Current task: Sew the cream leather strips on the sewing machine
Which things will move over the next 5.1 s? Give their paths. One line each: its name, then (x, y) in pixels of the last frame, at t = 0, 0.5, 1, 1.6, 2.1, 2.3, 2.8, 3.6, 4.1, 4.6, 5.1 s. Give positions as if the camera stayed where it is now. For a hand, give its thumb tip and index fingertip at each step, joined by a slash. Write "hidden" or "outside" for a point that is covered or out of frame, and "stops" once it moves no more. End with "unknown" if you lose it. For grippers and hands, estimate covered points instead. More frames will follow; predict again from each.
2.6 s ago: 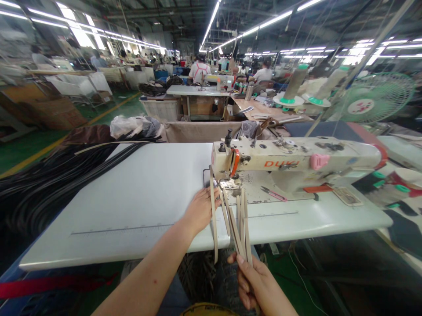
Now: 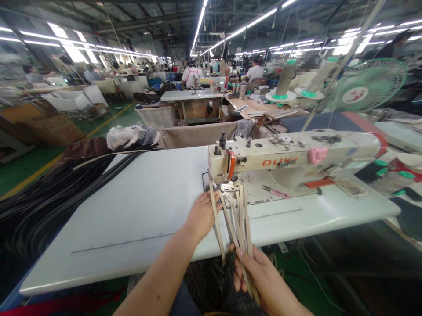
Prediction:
bunch of cream leather strips: (242, 234) (243, 242) (243, 245) stops
right hand: (237, 246)/(231, 248) (239, 254)/(234, 257) (239, 259)/(232, 262) stops

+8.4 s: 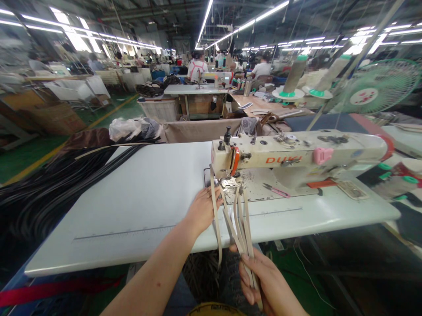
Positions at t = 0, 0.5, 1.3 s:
right hand: (243, 250)/(234, 247) (241, 259)/(236, 266) (237, 249)/(233, 250)

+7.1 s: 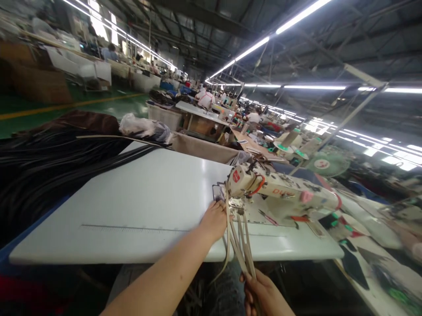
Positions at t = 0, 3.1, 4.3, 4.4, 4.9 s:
bunch of cream leather strips: (243, 255) (250, 246) (247, 234) (247, 234) (244, 230)
right hand: (246, 270)/(241, 280) (255, 257)/(245, 271) (245, 234)/(238, 230) (244, 233)/(238, 229) (240, 227)/(235, 223)

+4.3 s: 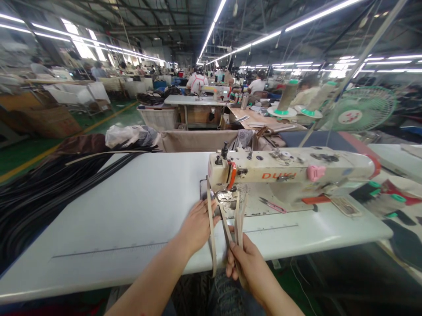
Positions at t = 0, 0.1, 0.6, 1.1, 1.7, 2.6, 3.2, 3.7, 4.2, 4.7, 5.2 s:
bunch of cream leather strips: (235, 234) (235, 234) (232, 230) (230, 231) (234, 242) (235, 250) stops
right hand: (228, 237)/(228, 229) (227, 236)/(228, 228) (223, 228)/(224, 221) (222, 228)/(223, 226) (227, 244)/(226, 245) (230, 255)/(226, 256) (230, 257)/(226, 259) stops

